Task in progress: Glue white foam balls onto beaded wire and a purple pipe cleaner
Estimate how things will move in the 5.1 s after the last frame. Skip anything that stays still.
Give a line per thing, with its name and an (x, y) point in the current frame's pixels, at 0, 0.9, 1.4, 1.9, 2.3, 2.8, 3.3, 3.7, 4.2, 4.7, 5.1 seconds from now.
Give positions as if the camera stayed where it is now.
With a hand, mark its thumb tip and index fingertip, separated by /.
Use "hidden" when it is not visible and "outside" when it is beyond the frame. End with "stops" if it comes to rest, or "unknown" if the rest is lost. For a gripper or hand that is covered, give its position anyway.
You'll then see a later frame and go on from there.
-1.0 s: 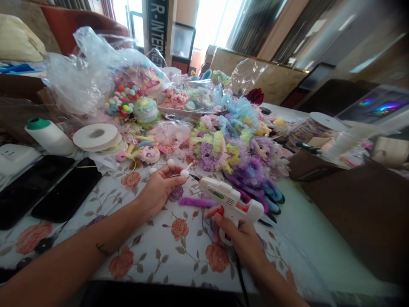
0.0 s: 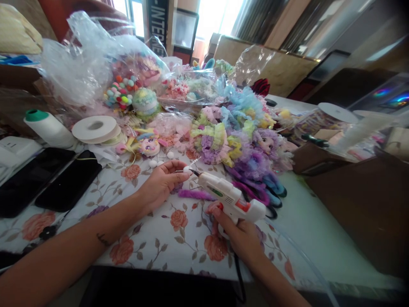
left hand: (191, 174)/(186, 165) (189, 173)/(186, 164) (188, 172)/(187, 163) (189, 172)/(189, 163) (189, 171)/(189, 163) (190, 173)/(189, 165) (188, 172)/(189, 163) (189, 173)/(189, 165) (188, 172)/(188, 164) (187, 171)/(188, 164) (183, 166)/(183, 158)
right hand: (213, 207)/(215, 225) (213, 205)/(215, 223) (214, 205)/(216, 225) (214, 205)/(215, 224) (215, 205)/(215, 222) (213, 206)/(216, 228) (215, 205)/(215, 222) (213, 206)/(216, 226) (214, 205)/(215, 220) (213, 206)/(216, 221) (214, 204)/(209, 203)

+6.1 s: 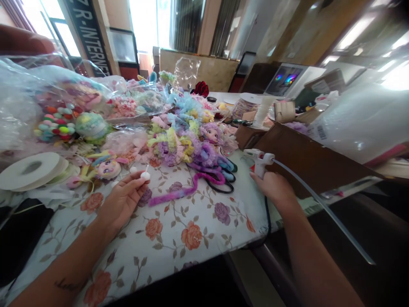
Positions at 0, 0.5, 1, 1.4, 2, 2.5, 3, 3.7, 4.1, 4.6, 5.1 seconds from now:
white foam ball on beaded wire: (145, 177) (139, 172) (147, 177) (152, 180) (154, 186) (155, 187) (154, 187) (154, 182) (154, 183) (153, 183) (154, 188)
purple pipe cleaner: (183, 193) (170, 198) (177, 187) (178, 185) (175, 189) (174, 190) (180, 188) (178, 185) (176, 187) (178, 187) (177, 191)
left hand: (144, 178)/(143, 170) (139, 174)/(136, 169) (147, 177)/(145, 174) (153, 182)/(151, 179) (159, 189)/(153, 183) (159, 191)/(154, 185) (160, 191)/(155, 184) (155, 186)/(155, 178) (157, 185)/(156, 178) (156, 185)/(155, 180) (157, 191)/(158, 185)
right hand: (251, 174)/(257, 182) (160, 197)/(159, 200) (162, 178)/(165, 182) (164, 174)/(168, 179) (161, 180)/(163, 184) (161, 182)/(162, 185) (162, 185)/(159, 186) (161, 185)/(162, 184) (160, 186)/(162, 188) (160, 185)/(160, 186) (160, 189)/(157, 189)

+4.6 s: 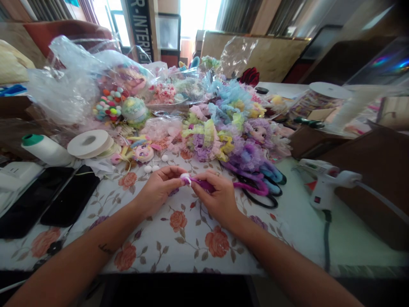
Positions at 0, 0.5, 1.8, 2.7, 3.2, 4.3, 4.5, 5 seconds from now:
purple pipe cleaner: (204, 184) (203, 189) stops

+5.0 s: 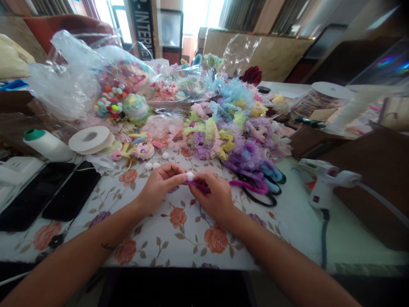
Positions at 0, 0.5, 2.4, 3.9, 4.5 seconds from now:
white hot glue gun: (324, 179) (324, 179) (330, 177) (218, 176) (218, 177)
white foam ball on beaded wire: (190, 176) (190, 175) (179, 165) stops
purple pipe cleaner: (203, 188) (203, 187) (213, 184) (198, 177) (198, 177)
left hand: (187, 174)/(185, 176) (187, 174)/(185, 174) (176, 164)/(173, 160) stops
right hand: (191, 181)/(193, 180) (192, 181)/(193, 180) (309, 179)/(321, 190) (209, 189)/(211, 195) (207, 190)/(210, 194)

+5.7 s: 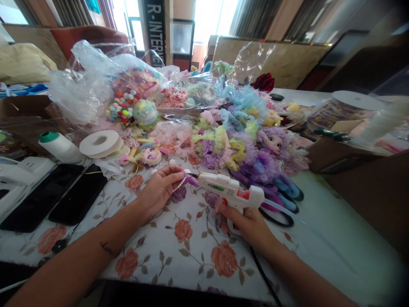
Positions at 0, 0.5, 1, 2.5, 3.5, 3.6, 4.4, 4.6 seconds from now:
white hot glue gun: (231, 192) (238, 188) (237, 183) (232, 186) (234, 185) stops
white foam ball on beaded wire: (187, 172) (187, 174) (204, 198) (203, 200) (204, 200) stops
purple pipe cleaner: (207, 190) (211, 187) (208, 207) stops
left hand: (186, 173)/(182, 170) (187, 172)/(182, 170) (202, 196)/(202, 191) (204, 202)/(200, 199) (199, 190)/(199, 197) (201, 192)/(200, 198) (203, 198)/(201, 194) (202, 202)/(205, 190)
right hand: (216, 203)/(219, 208) (222, 195)/(216, 195) (208, 198)/(214, 187) (207, 200)/(212, 190) (208, 198)/(211, 189) stops

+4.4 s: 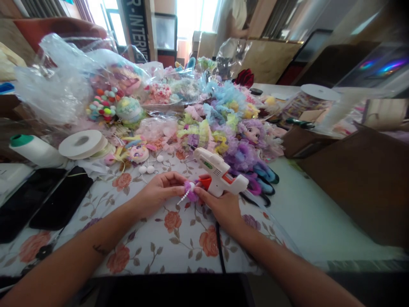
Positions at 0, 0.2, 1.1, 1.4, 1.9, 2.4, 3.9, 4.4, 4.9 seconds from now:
white hot glue gun: (219, 172) (219, 173) (219, 177) (232, 174) (230, 170) (211, 180) stops
white foam ball on beaded wire: (191, 186) (191, 187) (180, 171) (167, 162) (171, 164) (167, 163) (170, 165) (167, 166) (167, 167)
purple pipe cleaner: (192, 195) (193, 197) (189, 190) (192, 184) (192, 184) (188, 183) stops
left hand: (188, 188)/(187, 185) (188, 192)/(191, 181) (178, 172)/(178, 166) (162, 162)/(165, 157) (169, 165)/(170, 160) (163, 162)/(164, 156) (167, 164)/(165, 161) stops
right hand: (195, 184)/(200, 177) (195, 185)/(199, 179) (193, 187)/(197, 185) (207, 182)/(207, 177) (208, 182)/(208, 178) (197, 193)/(197, 191) (198, 193)/(201, 203) stops

